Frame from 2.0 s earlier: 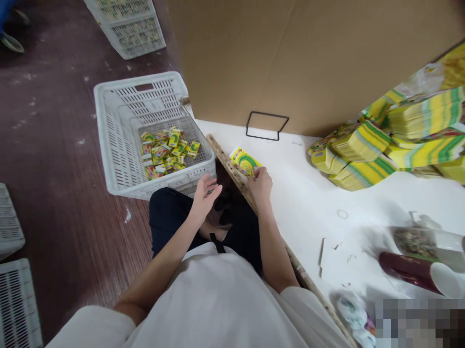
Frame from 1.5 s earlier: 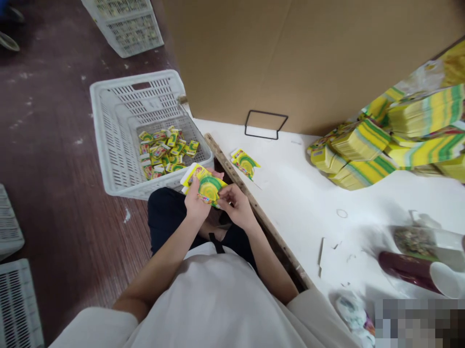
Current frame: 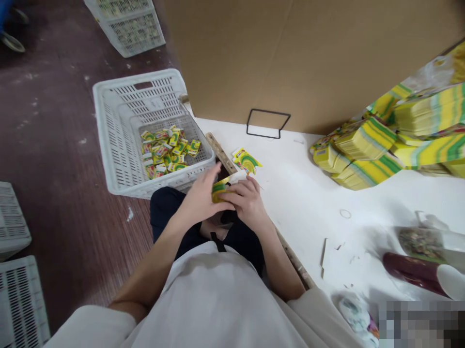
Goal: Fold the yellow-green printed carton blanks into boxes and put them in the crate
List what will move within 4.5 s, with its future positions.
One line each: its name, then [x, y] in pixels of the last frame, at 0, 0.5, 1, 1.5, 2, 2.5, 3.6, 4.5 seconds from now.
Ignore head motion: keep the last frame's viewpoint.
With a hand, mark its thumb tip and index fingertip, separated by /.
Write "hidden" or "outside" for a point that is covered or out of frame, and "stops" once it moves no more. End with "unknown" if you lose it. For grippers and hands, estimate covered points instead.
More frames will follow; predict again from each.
yellow-green printed carton: [227, 187] [234, 198] [229, 190] [226, 194] hidden hidden hidden hidden
yellow-green printed carton: [247, 161] [247, 161] [247, 161] [247, 161] [247, 163] [246, 155] [216, 183] [231, 197]
left hand: [231, 203]/[225, 173] [237, 210]/[236, 185] [226, 202]/[226, 182] [226, 208]/[229, 188] [216, 184]/[189, 161] [220, 193]/[218, 172] [211, 179]/[213, 180] [232, 206]/[233, 187]
right hand: [229, 197]/[218, 199] [231, 189]/[226, 179] [236, 191]/[231, 173] [224, 203]/[222, 194] [248, 175]/[255, 172] [249, 174]/[255, 172] [230, 188]/[228, 188] [229, 191]/[226, 173]

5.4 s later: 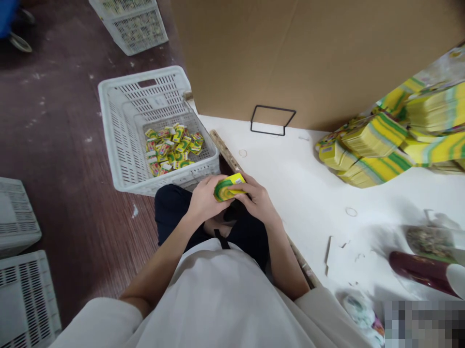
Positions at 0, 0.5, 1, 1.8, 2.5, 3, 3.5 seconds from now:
yellow-green printed carton: [229, 188] [229, 189] [231, 188] [239, 192] [232, 183] [227, 183] hidden
left hand: [231, 198]/[229, 181] [230, 199]/[229, 181] [229, 199]/[229, 181] [239, 204]/[238, 185] [236, 196]/[230, 177] [232, 196]/[225, 177] [201, 159]/[175, 135]
right hand: [233, 194]/[226, 188] [234, 197]/[225, 192] [230, 196]/[235, 168] [234, 194]/[243, 181] [242, 188]/[240, 167] [238, 185]/[233, 172] [237, 184]/[235, 175]

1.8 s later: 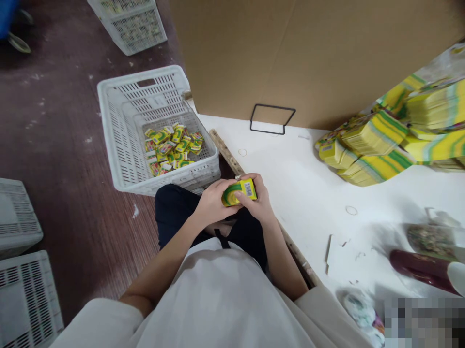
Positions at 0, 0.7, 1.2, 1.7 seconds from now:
yellow-green printed carton: [239, 191] [232, 183] [227, 182] hidden
left hand: [239, 204]/[238, 184] [236, 195]/[230, 176] [232, 195]/[225, 177] [201, 159]/[174, 134]
right hand: [234, 193]/[242, 180] [242, 187]/[239, 166] [238, 184]/[233, 171] [237, 183]/[235, 174]

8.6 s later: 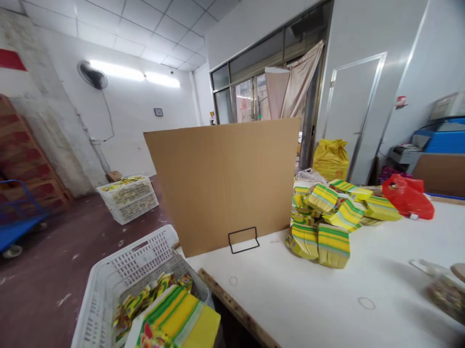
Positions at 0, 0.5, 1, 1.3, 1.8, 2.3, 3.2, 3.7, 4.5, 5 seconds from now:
stack of yellow-green carton blanks: hidden hidden [197, 347] [206, 336] [218, 335] [231, 337] [253, 320] [257, 316] [262, 284] [252, 275]

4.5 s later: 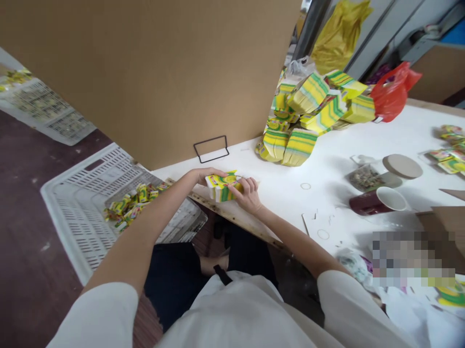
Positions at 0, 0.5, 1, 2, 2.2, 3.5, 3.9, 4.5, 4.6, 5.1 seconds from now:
stack of yellow-green carton blanks: [224, 187] [214, 182] stops
yellow-green printed carton: hidden hidden [218, 178] [173, 226] [175, 229] [206, 229] [201, 226] [143, 209] [119, 211] hidden
left hand: [229, 172]/[231, 168] [220, 179]/[221, 177] [195, 174]/[192, 168] [167, 223]/[181, 214] [169, 223]/[182, 220] [218, 240]/[211, 218] [208, 237]/[202, 219] [173, 217]/[137, 212] [178, 217]/[136, 213] [199, 222]/[191, 206]
right hand: [236, 193]/[227, 189] [222, 190]/[213, 182] [226, 183]/[228, 179] [193, 242]/[199, 239] [189, 249]/[195, 234] [207, 223]/[200, 208] [210, 229]/[199, 220] [225, 196]/[228, 182] [234, 181]/[236, 173] [223, 190]/[227, 188]

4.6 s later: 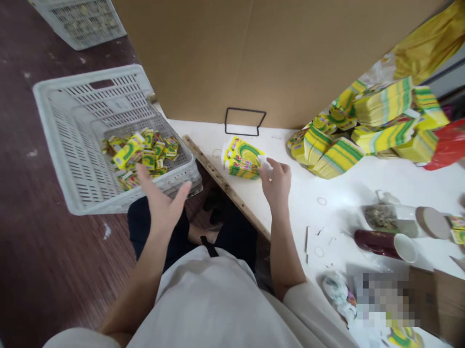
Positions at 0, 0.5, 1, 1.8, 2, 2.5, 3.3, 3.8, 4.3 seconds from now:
yellow-green printed carton: [245, 155] [242, 156] [197, 194] [217, 204] [224, 202] [221, 205] [144, 154] hidden hidden
yellow-green printed carton: hidden hidden hidden hidden hidden hidden hidden [245, 157] [197, 194]
left hand: [192, 184]/[146, 161] [216, 200]/[208, 177] [193, 188]/[204, 185] [219, 224]/[214, 189] [227, 219]/[222, 190] [216, 216]/[216, 184] [184, 184]/[142, 162] [216, 202]/[203, 177] [192, 187]/[205, 180]
right hand: [261, 168]/[266, 161] [248, 174]/[255, 173] [205, 214]/[215, 196] [223, 209]/[211, 209] [230, 200]/[240, 175] [222, 209]/[220, 185] [247, 180]/[255, 165] [251, 172]/[259, 171] [203, 217]/[213, 198]

